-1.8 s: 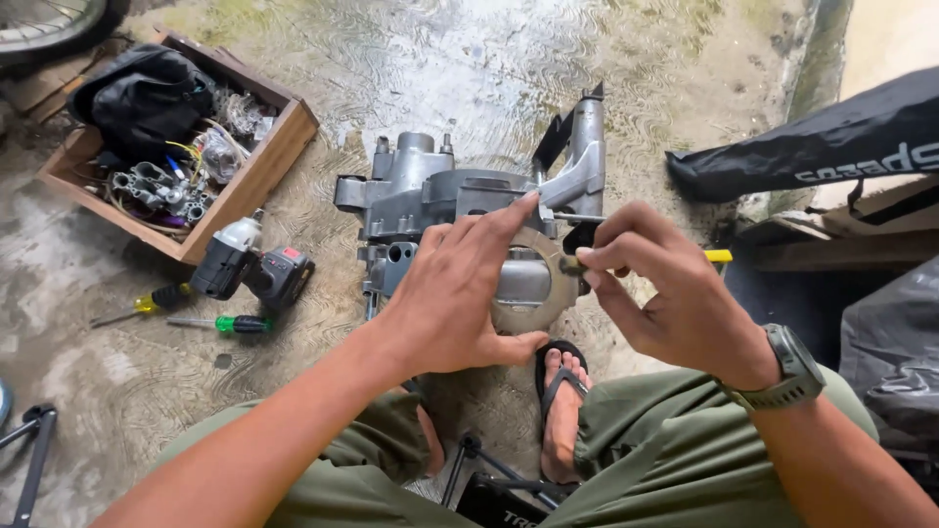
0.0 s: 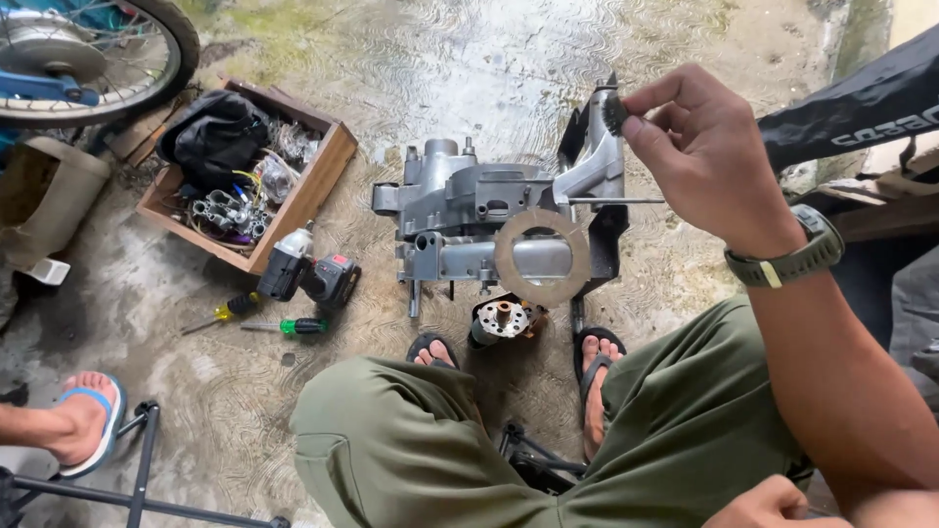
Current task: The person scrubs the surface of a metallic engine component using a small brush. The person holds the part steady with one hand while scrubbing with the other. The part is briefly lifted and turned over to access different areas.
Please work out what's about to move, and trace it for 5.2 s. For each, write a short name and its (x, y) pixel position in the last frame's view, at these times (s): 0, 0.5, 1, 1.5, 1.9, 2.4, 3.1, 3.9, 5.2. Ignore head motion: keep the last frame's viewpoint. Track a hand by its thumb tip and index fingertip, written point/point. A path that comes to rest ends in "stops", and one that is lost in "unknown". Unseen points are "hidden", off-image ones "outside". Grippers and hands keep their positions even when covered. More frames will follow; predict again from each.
flat metal ring (clutch plate): (541, 258) (541, 258) (541, 258) (546, 253) (533, 256) (521, 248) (517, 242) (517, 249) (523, 242)
small yellow-handled brush: (646, 120) (640, 148) (629, 216) (660, 220) (640, 251) (633, 251) (637, 236) (628, 221) (629, 211)
right hand: (627, 126)/(628, 114) (616, 153)/(619, 144) (603, 209)/(601, 203) (602, 233)/(590, 224) (578, 273)/(577, 266) (571, 259)/(564, 251) (565, 256)/(565, 252) (567, 249)/(563, 251) (586, 250)/(564, 248)

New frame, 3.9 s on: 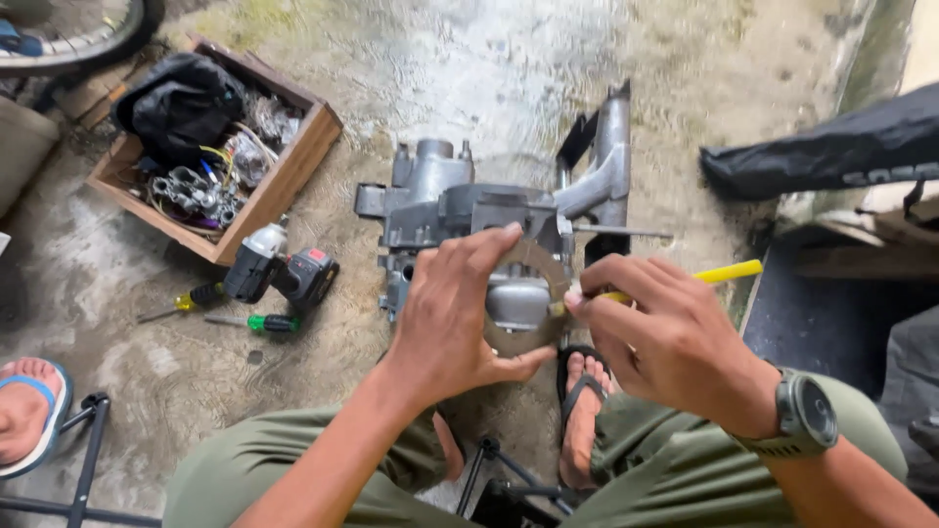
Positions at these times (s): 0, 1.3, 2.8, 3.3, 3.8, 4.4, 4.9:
small yellow-handled brush: (656, 289) (656, 274) (634, 296) (635, 295) (651, 287) (630, 300) (649, 287)

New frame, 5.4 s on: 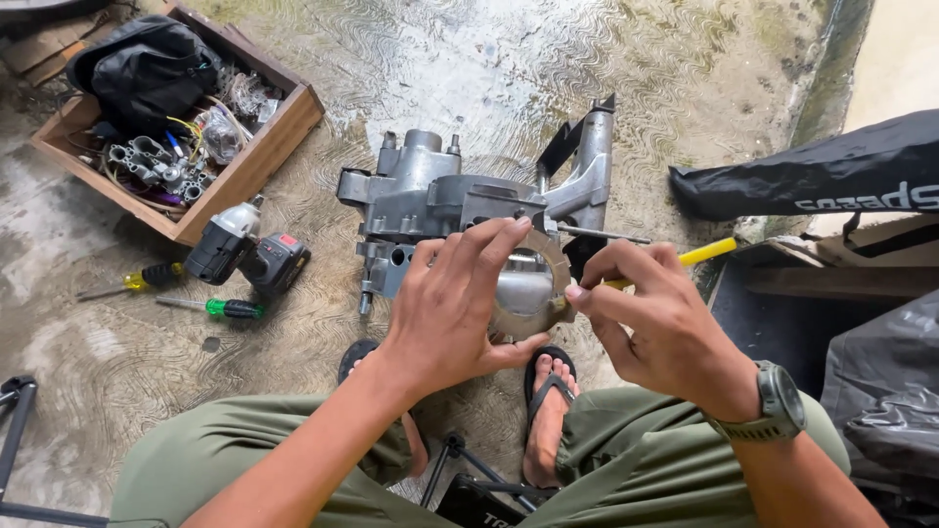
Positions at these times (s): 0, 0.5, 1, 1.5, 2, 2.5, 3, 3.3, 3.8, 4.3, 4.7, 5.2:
small yellow-handled brush: (643, 276) (635, 285) (622, 294) (617, 296) (624, 295) (638, 286) (639, 285) (640, 284) (630, 291) (613, 304) (633, 286) (614, 299)
right hand: (587, 308)/(568, 314) (574, 315)/(561, 321) (572, 319)/(557, 325) (569, 319)/(561, 326) (578, 315)/(560, 318) (580, 311)/(564, 311) (578, 314)/(562, 312) (579, 311)/(564, 311) (570, 322)/(554, 324) (564, 327)/(553, 332) (570, 320)/(559, 321) (562, 328)/(546, 326)

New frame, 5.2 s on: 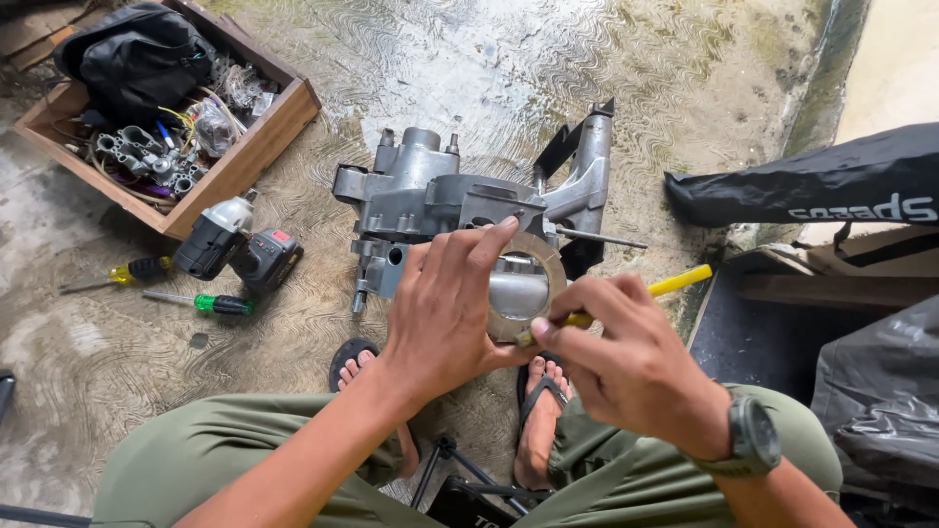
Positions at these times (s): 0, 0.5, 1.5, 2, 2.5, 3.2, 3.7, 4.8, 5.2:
small yellow-handled brush: (615, 305) (621, 303) (641, 290) (622, 305) (672, 268) (675, 274) (649, 298) (620, 312) (633, 303)
left hand: (553, 349)/(506, 224) (555, 347)/(507, 227) (547, 355)/(520, 227) (548, 347)/(521, 229) (555, 342)/(521, 225) (538, 344)/(527, 226) (551, 356)/(518, 220) (551, 349)/(521, 219) (539, 350)/(526, 215)
right hand: (561, 333)/(545, 331) (569, 324)/(554, 326) (577, 319)/(560, 321) (568, 328)/(552, 329) (612, 289)/(599, 285) (611, 288)/(601, 275) (580, 322)/(569, 317) (568, 332)/(557, 330) (575, 324)/(561, 325)

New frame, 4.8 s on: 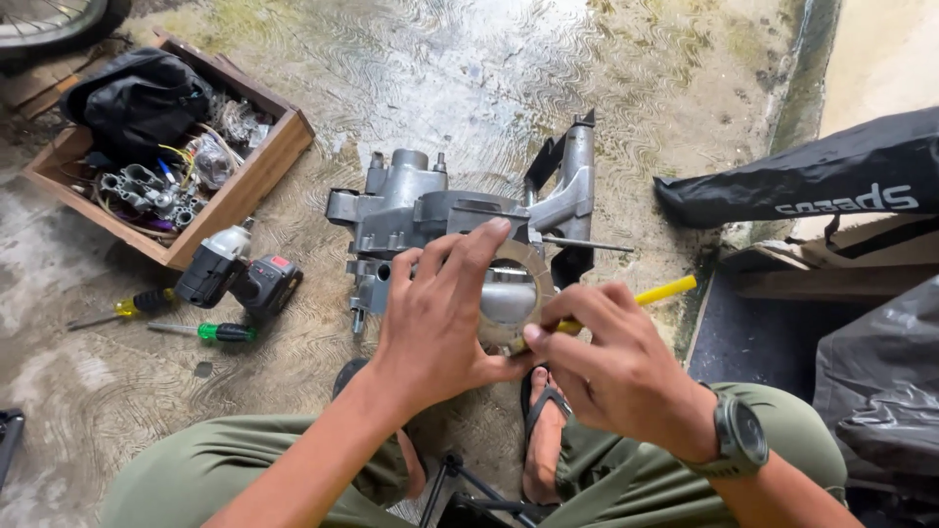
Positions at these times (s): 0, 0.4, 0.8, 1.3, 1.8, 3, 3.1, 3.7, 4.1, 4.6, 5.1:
small yellow-handled brush: (602, 314) (614, 304) (634, 285) (621, 288) (618, 303) (614, 306) (652, 284) (632, 297) (639, 310) (638, 309) (647, 304)
right hand: (553, 336)/(542, 335) (559, 327)/(546, 330) (575, 314)/(556, 313) (568, 319)/(549, 321) (563, 331)/(551, 337) (562, 328)/(548, 327) (588, 304)/(574, 304) (573, 316)/(569, 309) (572, 325)/(566, 320) (570, 323)/(571, 319) (572, 317)/(576, 323)

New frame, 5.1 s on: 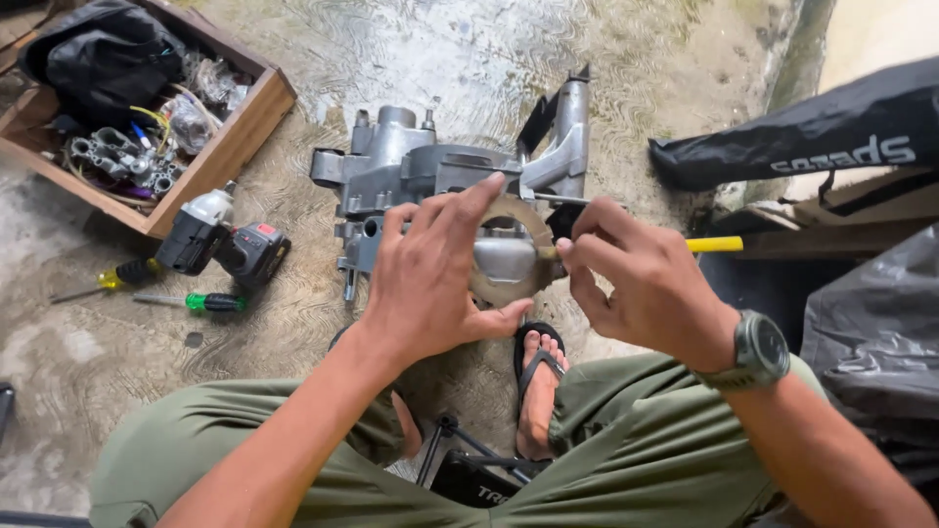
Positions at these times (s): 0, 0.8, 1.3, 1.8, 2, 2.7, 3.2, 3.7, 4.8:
flat metal ring (clutch plate): (506, 249) (502, 251) (525, 281) (488, 252) (488, 255) (487, 234) stops
small yellow-handled brush: (640, 248) (658, 236) (694, 239) (655, 244) (645, 255) (627, 236) (624, 218) (601, 226) (596, 251)
left hand: (526, 311)/(494, 180) (517, 308)/(496, 175) (550, 348)/(510, 183) (504, 317)/(484, 167) (495, 321)/(492, 172) (491, 304)/(505, 152) (485, 300)/(507, 159) stops
right hand: (563, 264)/(568, 270) (602, 237)/(600, 227) (626, 238)/(621, 222) (612, 246)/(608, 227) (600, 256)/(590, 238) (582, 244)/(568, 245) (575, 253)/(557, 256) (561, 260)/(531, 258) (559, 270)/(534, 272)

